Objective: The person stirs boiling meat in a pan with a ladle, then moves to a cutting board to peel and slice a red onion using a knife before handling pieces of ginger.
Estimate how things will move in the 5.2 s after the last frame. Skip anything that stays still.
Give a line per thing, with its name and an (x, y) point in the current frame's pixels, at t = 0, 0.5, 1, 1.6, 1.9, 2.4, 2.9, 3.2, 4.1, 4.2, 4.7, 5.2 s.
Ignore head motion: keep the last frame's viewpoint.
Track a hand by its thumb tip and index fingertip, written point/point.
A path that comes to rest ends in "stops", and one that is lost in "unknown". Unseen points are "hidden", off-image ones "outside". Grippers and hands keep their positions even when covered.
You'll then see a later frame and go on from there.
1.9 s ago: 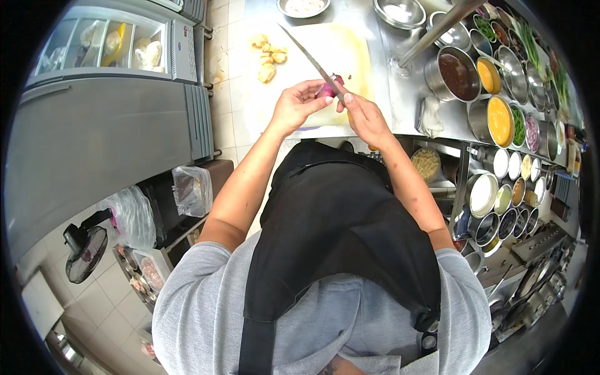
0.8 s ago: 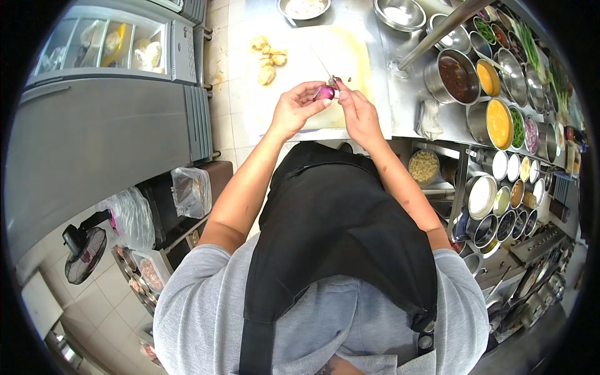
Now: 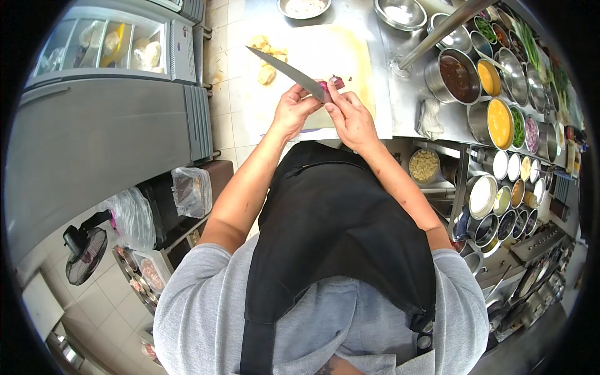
long knife with orange handle: (307, 83) (307, 82) (335, 83) (308, 75) (299, 69) (331, 67) (297, 65) (308, 67) (308, 73) (306, 72) (325, 67) (336, 76)
small red onion: (322, 89) (323, 89) (320, 93) (316, 93) (316, 80) (308, 78) (312, 77) (309, 81) (319, 77) (320, 76) (323, 80) (311, 82)
left hand: (318, 98)/(321, 82) (317, 95)/(320, 84) (315, 100)/(320, 86) (315, 94)/(320, 83) (311, 84)/(319, 73) (305, 84)/(314, 70) (307, 85)/(316, 71) (310, 87)/(318, 75) (311, 82)/(320, 69) (315, 82)/(322, 69) (317, 83)/(325, 73) (309, 85)/(319, 72)
right hand: (328, 106)/(330, 85) (330, 104)/(330, 84) (342, 94)/(338, 81) (326, 97)/(326, 79) (320, 92)/(324, 74) (334, 79)/(333, 77) (308, 91)/(319, 76) (315, 89)/(323, 79) (326, 92)/(334, 72) (324, 94)/(333, 70) (332, 83)/(334, 72) (342, 81)/(334, 85)

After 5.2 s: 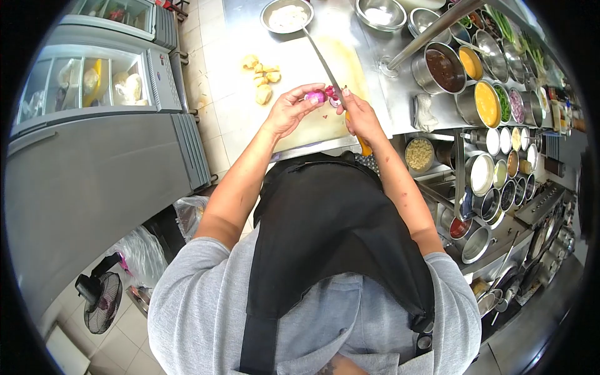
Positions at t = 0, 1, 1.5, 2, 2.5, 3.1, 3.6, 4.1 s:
long knife with orange handle: (337, 88) (337, 87) (346, 88) (325, 89) (330, 87) (316, 90) (321, 85) (334, 89)
right hand: (345, 93)/(335, 97) (343, 94)/(335, 92) (352, 92)/(340, 95) (338, 102)/(337, 93) (336, 99)/(335, 89) (330, 107)/(334, 90) (333, 101)/(334, 90) (338, 102)/(337, 96)

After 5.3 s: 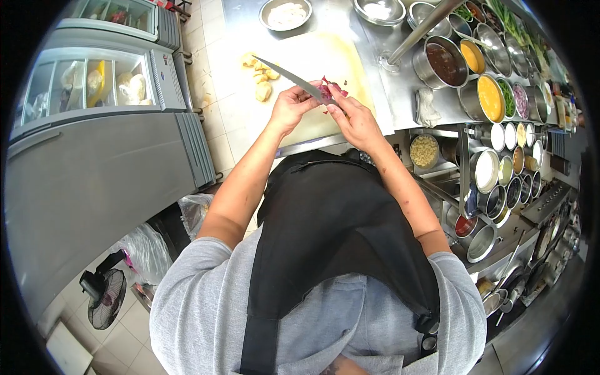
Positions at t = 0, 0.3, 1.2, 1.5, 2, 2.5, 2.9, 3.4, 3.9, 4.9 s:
long knife with orange handle: (309, 89) (306, 89) (338, 86) (307, 89) (313, 84) (315, 86) (310, 83) (339, 82) (315, 84) (310, 88)
small red onion: (322, 93) (320, 91) (311, 89) (319, 88) (323, 91) (315, 91) (323, 91) (314, 93) (308, 89) (321, 89)
left hand: (319, 99)/(321, 82) (321, 102)/(322, 83) (311, 99)/(313, 79) (316, 97)/(317, 80) (320, 101)/(320, 83) (316, 97)/(318, 81) (315, 94)/(320, 81) (313, 99)/(315, 82) (305, 92)/(311, 80) (319, 100)/(319, 79)
right hand: (331, 108)/(331, 87) (329, 108)/(330, 86) (344, 91)/(339, 105) (325, 103)/(330, 82) (330, 101)/(331, 83) (333, 101)/(330, 87) (328, 103)/(331, 81) (347, 87)/(339, 83) (329, 102)/(331, 91) (328, 106)/(329, 87)

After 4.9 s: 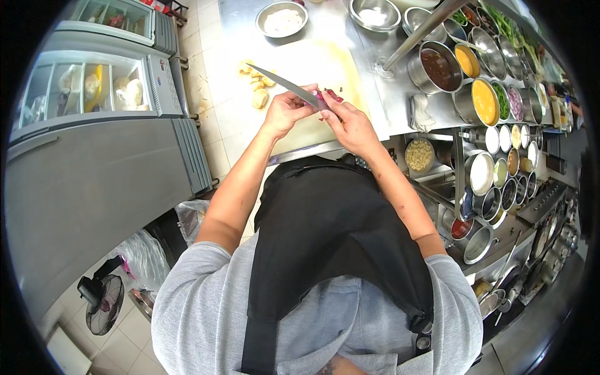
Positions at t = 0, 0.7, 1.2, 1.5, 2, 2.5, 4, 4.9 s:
long knife with orange handle: (307, 97) (336, 89) (302, 92) (330, 88) (345, 93) (342, 99) (324, 103) (331, 103)
small red onion: (317, 97) (306, 99) (312, 96) (305, 96) (287, 70) stops
larger dark red onion: (298, 3) (298, 3) (298, 3) (298, 3) (298, 3) hidden (320, 110) (322, 107)
left hand: (315, 108)/(315, 87) (301, 107)/(304, 82) (307, 101)/(308, 87) (306, 100)/(303, 88) (288, 76)/(286, 61) (299, 3)/outside (329, 116)/(330, 98) (327, 115)/(322, 98)
right hand: (324, 114)/(325, 95) (344, 95)/(337, 111) (322, 106)/(322, 96) (336, 98)/(334, 95) (350, 95)/(343, 100) (339, 108)/(338, 121) (340, 125)/(345, 105) (334, 98)/(330, 103)

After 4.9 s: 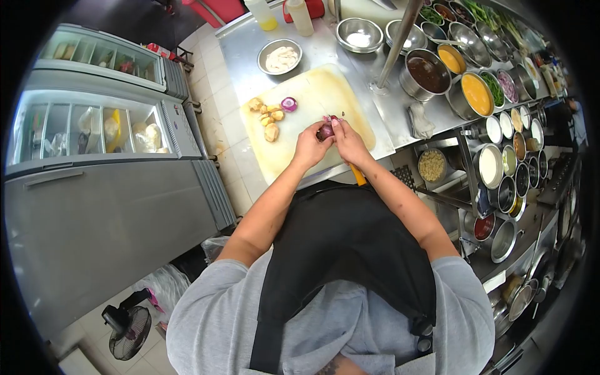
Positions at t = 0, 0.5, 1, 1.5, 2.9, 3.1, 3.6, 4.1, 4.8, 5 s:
long knife with orange handle: (334, 127) (333, 114) (335, 121) (323, 122) (337, 121) (339, 115) (334, 117) (324, 114) stops
larger dark red onion: (325, 131) (319, 128) (310, 127) (317, 121) (328, 126) (327, 125) (307, 117) (320, 119) (318, 125) (318, 123)
left hand: (332, 139)/(326, 124) (319, 138)/(319, 117) (321, 134)/(312, 116) (318, 122)/(315, 108) (333, 131)/(330, 118) (319, 128)/(322, 114) (299, 118)/(304, 113) (319, 120)/(319, 112) (323, 122)/(320, 115) (322, 124)/(317, 114)
right hand: (335, 121)/(333, 127) (339, 115)/(336, 126) (342, 118)/(337, 125) (339, 138)/(341, 128) (341, 119)/(336, 122) (345, 116)/(337, 131) (339, 120)/(339, 116) (334, 124)/(333, 115) (334, 116)/(329, 125) (334, 115)/(328, 125)

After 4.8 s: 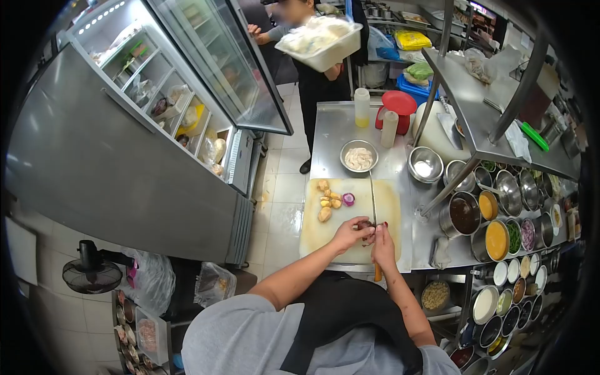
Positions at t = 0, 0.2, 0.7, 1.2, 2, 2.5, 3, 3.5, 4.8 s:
long knife with orange handle: (375, 220) (377, 219) (384, 222) (379, 221) (365, 204) (384, 203) (374, 203) (386, 208) (389, 215)
larger dark red onion: (365, 227) (365, 226) (366, 224) (358, 199) (366, 204) (366, 205) (368, 211) (369, 211) (372, 216)
left hand: (370, 227)/(370, 220) (369, 228)/(369, 218) (364, 223)/(368, 213) (358, 207)/(360, 186) (366, 214)/(369, 192) (367, 212)/(369, 200) (370, 218)/(372, 202) (369, 218)/(374, 201) (372, 222)/(377, 207)
right hand: (381, 226)/(373, 231) (382, 225)/(372, 231) (388, 223)/(379, 231) (384, 225)/(378, 223) (368, 224)/(378, 202) (382, 219)/(386, 203) (378, 225)/(382, 209) (389, 220)/(387, 208) (389, 226)/(389, 213)

